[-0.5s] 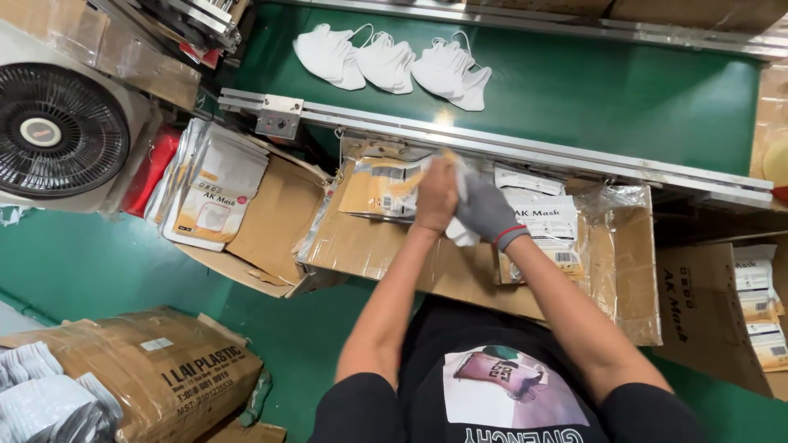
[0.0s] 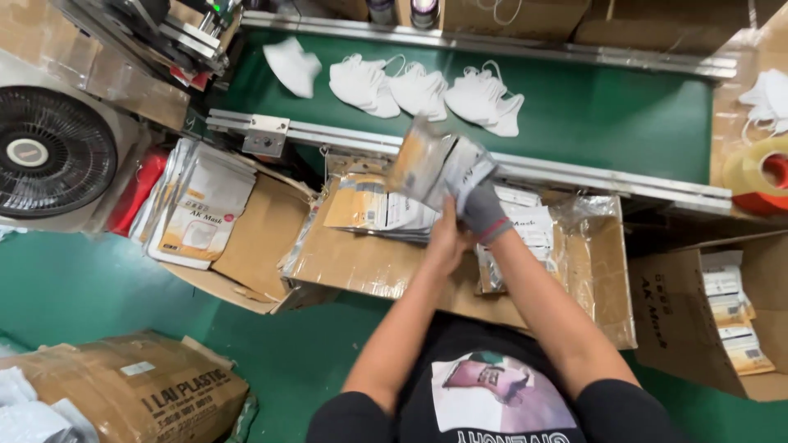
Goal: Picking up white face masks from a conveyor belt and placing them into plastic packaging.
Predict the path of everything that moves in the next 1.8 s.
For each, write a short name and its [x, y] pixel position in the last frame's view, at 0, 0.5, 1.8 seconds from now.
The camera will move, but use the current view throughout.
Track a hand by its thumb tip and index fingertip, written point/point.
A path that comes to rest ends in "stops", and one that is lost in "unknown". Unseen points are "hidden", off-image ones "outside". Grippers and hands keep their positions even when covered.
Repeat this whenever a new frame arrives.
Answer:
white and orange AK Mask pouch: [440, 166] [435, 213] [505, 201]
left hand: [449, 201]/[467, 206] [428, 175]/[428, 177] [482, 211]/[472, 204]
right hand: [455, 183]/[456, 170] [463, 188]/[472, 182] [534, 211]/[542, 197]

